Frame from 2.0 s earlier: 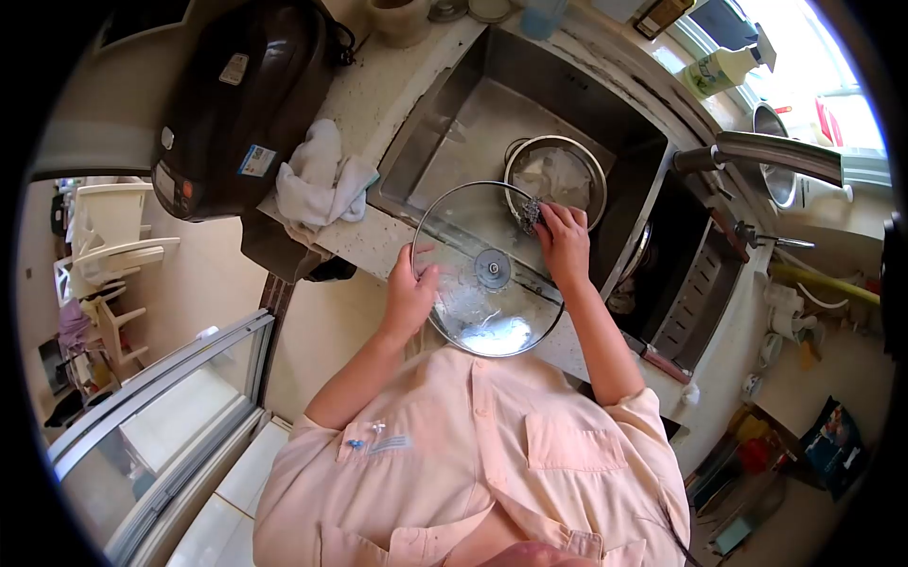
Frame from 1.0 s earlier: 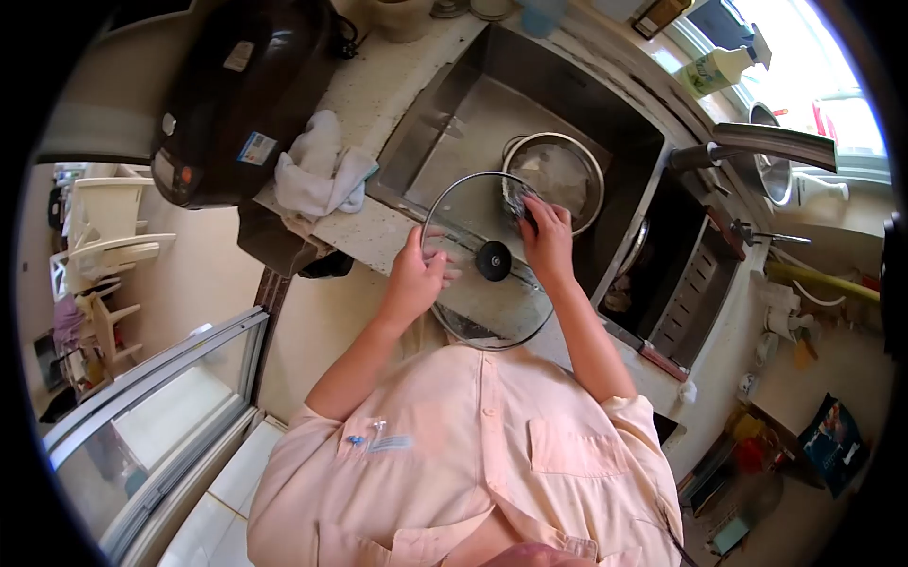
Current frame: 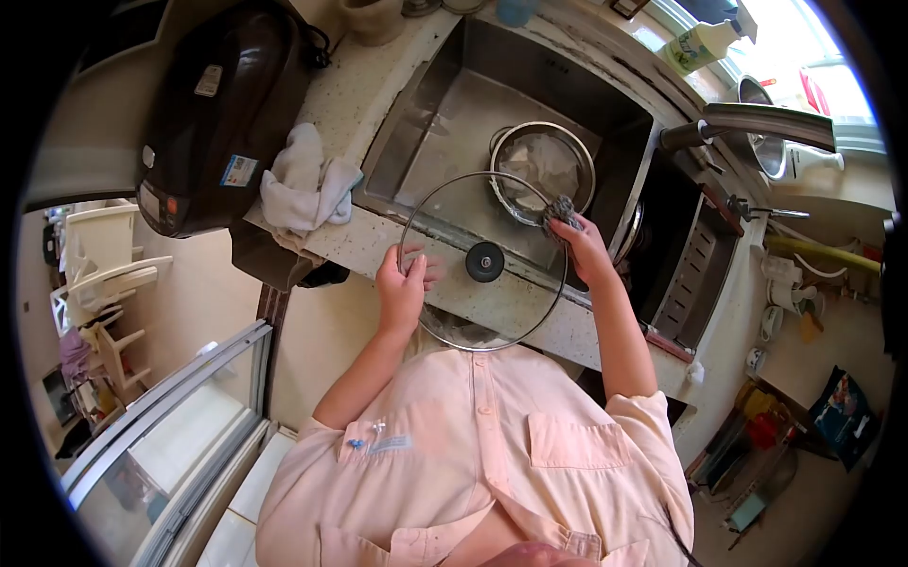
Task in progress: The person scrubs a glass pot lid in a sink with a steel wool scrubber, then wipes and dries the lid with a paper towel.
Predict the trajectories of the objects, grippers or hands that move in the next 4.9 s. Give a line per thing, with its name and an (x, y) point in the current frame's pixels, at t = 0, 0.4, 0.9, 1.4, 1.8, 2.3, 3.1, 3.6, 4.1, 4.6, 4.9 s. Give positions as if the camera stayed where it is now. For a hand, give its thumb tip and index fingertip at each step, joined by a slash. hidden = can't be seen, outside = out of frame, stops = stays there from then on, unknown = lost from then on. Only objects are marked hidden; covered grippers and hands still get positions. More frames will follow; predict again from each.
glass pot lid with black knob: (484, 261) (484, 248) (480, 253) (481, 246) (484, 244) stops
steel wool scrubber: (559, 214) (562, 207) (547, 186) (551, 189) (534, 173) (561, 193) (539, 174) (555, 184) (527, 165) (558, 187) (539, 170)
left hand: (421, 257)/(420, 246) (425, 255)/(421, 244) (490, 197)/(473, 169) (496, 184)/(476, 169) (506, 185)/(489, 170) (501, 181)/(482, 166) (503, 184)/(482, 169) (494, 180)/(474, 171) stops
right hand: (552, 221)/(549, 216) (556, 213)/(550, 208) (542, 197)/(535, 186) (544, 202)/(537, 189) (531, 186)/(521, 172) (552, 204)/(544, 189) (536, 186)/(526, 171) (550, 195)/(542, 184) (529, 180)/(523, 174) (553, 191)/(544, 187) (539, 185)/(538, 185)

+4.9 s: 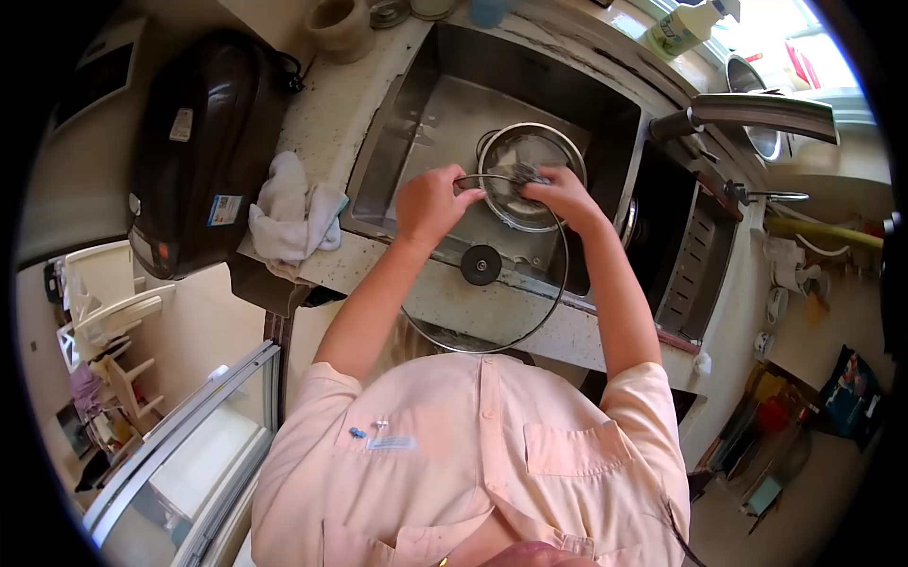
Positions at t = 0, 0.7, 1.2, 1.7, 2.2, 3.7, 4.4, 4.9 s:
steel wool scrubber: (526, 177) (571, 240) (564, 304) (578, 280) (577, 283) (570, 230) (566, 243) (558, 217)
left hand: (480, 193)/(457, 185) (529, 216)/(514, 194) (522, 209)/(493, 198) (528, 213)/(500, 199) (517, 201)/(489, 191) (528, 210)/(505, 195) stops
right hand: (527, 194)/(527, 193) (565, 251)/(560, 248) (558, 308)/(553, 311) (572, 289)/(575, 293) (567, 286)/(563, 283) (564, 233)/(569, 217) (568, 226)/(555, 225) (544, 221)/(549, 208)

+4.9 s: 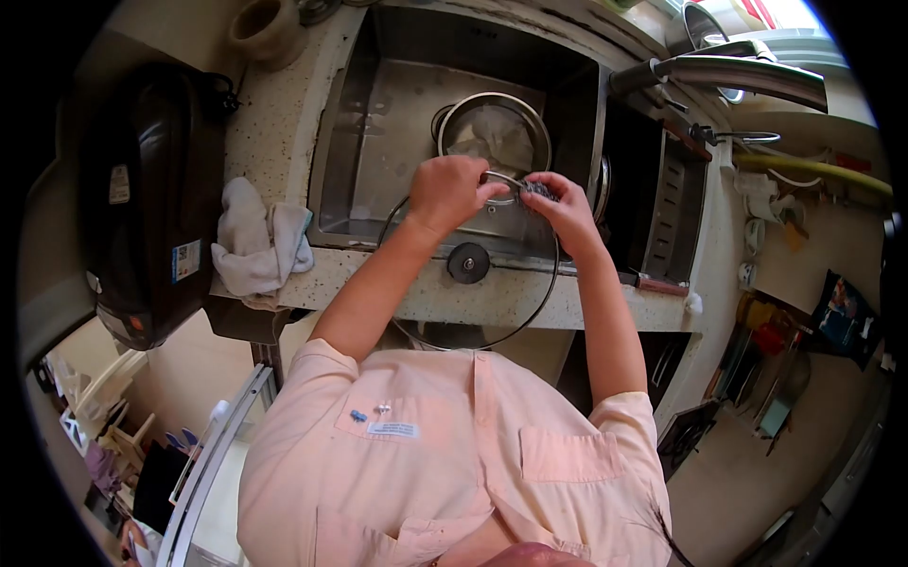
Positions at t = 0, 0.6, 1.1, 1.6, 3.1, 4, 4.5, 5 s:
steel wool scrubber: (536, 191) (539, 192) (550, 204) (521, 170) (555, 227) (541, 313) (567, 242) (559, 260)
left hand: (504, 189)/(480, 179) (505, 186)/(483, 178) (504, 181)/(484, 171) (502, 181)/(491, 170) (545, 216)/(523, 202) (516, 186)/(489, 186) (489, 171)/(463, 181) (460, 176)/(442, 191)
right hand: (523, 198)/(525, 183) (529, 200)/(534, 184) (536, 204)/(549, 194) (506, 175)/(517, 162) (544, 231)/(556, 224) (538, 303)/(547, 304) (555, 237)/(567, 234) (551, 252)/(562, 250)

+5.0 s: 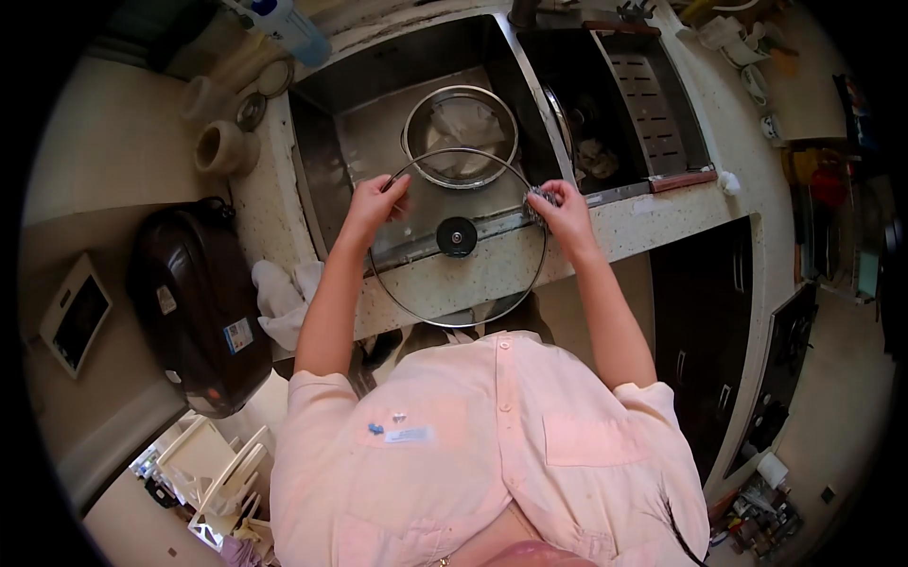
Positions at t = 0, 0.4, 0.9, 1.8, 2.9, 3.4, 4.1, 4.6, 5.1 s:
glass pot lid with black knob: (455, 237) (444, 240) (356, 151) (419, 141) (448, 124) (461, 129) (385, 135) (392, 134) (376, 140)
steel wool scrubber: (542, 201) (539, 248) (481, 121) hidden (497, 120) (489, 137) hidden hidden hidden
left hand: (409, 176)/(404, 195) (366, 212)/(375, 225) (316, 170)/(317, 166) (389, 164)/(382, 151) (445, 159)/(444, 133) (409, 162)/(420, 155) (356, 180)/(352, 174) (366, 181)/(364, 169) (348, 171)/(343, 166)
right hand: (529, 198)/(541, 191) (532, 234)/(543, 229) (472, 121)/(483, 113) (478, 135)/(482, 119) (522, 101)/(505, 106) (500, 126)/(494, 126) (466, 129)/(469, 125) (427, 107)/(428, 96) (426, 139)/(428, 141)

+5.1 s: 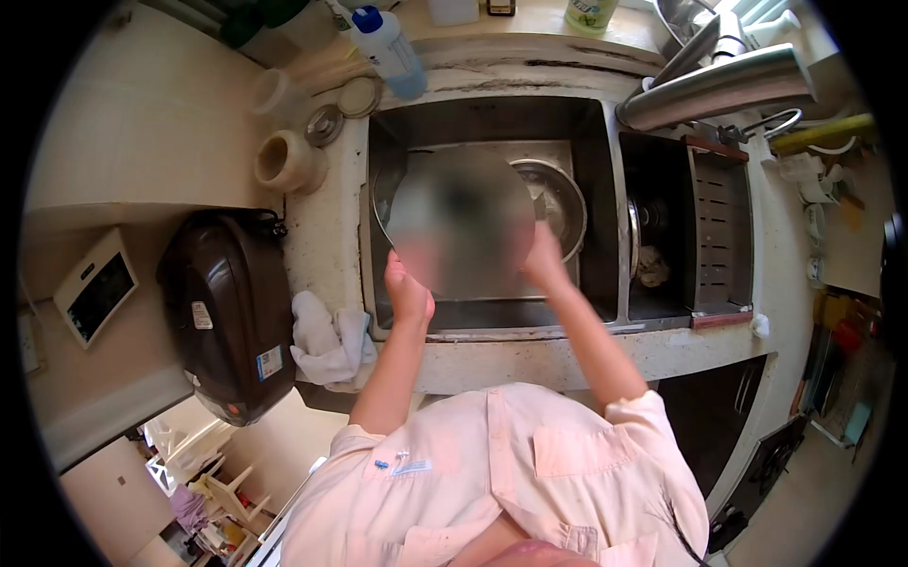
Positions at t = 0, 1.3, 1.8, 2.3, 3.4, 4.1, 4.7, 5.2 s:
glass pot lid with black knob: (457, 221) (459, 292) (492, 281) (526, 264) (820, 414) hidden hidden hidden
left hand: (420, 246)/(416, 238) (436, 317)/(440, 291) (397, 338)/(403, 298) (377, 362)/(369, 330) (795, 446)/(796, 432) unknown
right hand: (507, 236)/(506, 234) (485, 264)/(499, 240) (536, 273)/(530, 263) (552, 249)/(539, 262) (729, 432)/(728, 423) (834, 487)/(838, 485) unknown

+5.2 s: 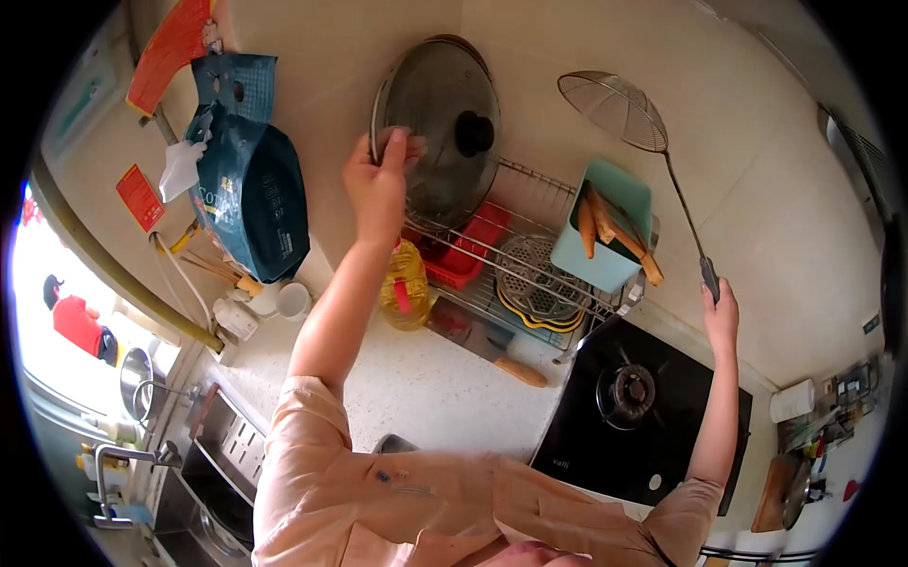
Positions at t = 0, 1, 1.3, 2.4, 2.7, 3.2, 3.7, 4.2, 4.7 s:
glass pot lid with black knob: (438, 136) (358, 286) (310, 401) (213, 440) (178, 405) (251, 385) (350, 424) (339, 383) (371, 382)
wire skimmer with black handle: (653, 139) (570, 195) (562, 202) stops
white paper towel: (182, 166) (182, 166) (182, 166) (213, 142) outside (273, 389) (366, 310) (449, 312) (490, 315)
left hand: (401, 131)/(405, 131) (308, 316)/(313, 308) (284, 431)/(288, 427) (203, 463)/(206, 457) (158, 423)/(165, 413) (223, 414)/(231, 404) (329, 431)/(336, 429) (287, 399)/(297, 393) (318, 424)/(326, 405)
right hand: (705, 286)/(713, 286) (672, 260)/(671, 249) (467, 249)/(456, 238) (215, 149)/(210, 151) outside (274, 475)/(251, 444) (349, 387)/(350, 318) (431, 351)/(458, 301) (507, 316)/(488, 312)

